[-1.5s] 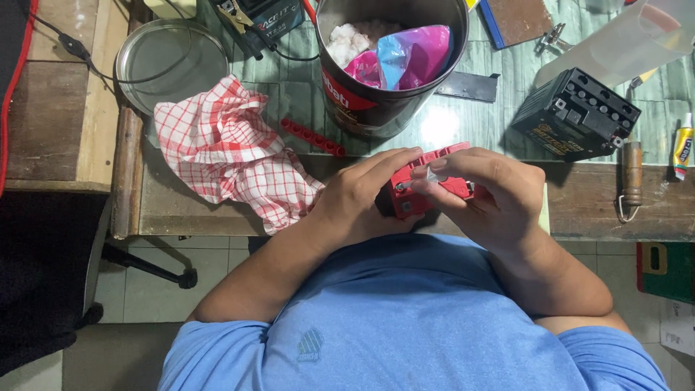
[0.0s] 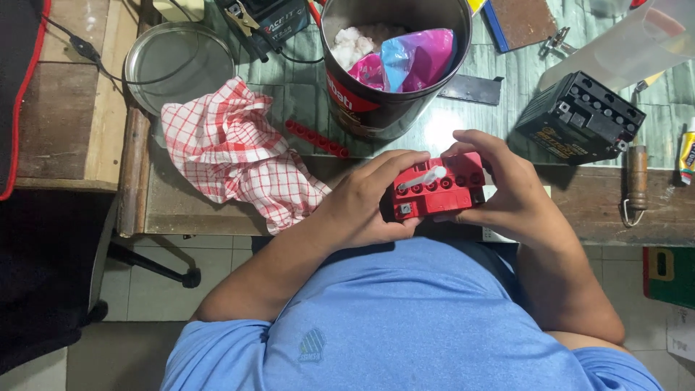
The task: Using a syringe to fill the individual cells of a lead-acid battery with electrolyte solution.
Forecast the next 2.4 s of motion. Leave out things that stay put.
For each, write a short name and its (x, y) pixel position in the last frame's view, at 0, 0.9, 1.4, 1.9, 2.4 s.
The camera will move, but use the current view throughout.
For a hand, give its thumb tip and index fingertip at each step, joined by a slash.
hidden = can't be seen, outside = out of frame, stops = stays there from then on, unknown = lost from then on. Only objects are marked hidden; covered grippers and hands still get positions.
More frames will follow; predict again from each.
red-topped lead-acid battery: (438, 188) (424, 195) (417, 198) (422, 211) (420, 215)
small clear plastic syringe: (425, 178) (374, 182) (367, 185) (364, 185) (364, 178)
left hand: (419, 221)/(429, 154) (419, 226)/(413, 164) (406, 230)/(407, 168) (421, 260)/(411, 161) (417, 244)/(413, 179)
right hand: (445, 222)/(453, 132) (424, 231)/(438, 154) (413, 231)/(422, 164) (422, 242)/(429, 174) (409, 265)/(414, 166)

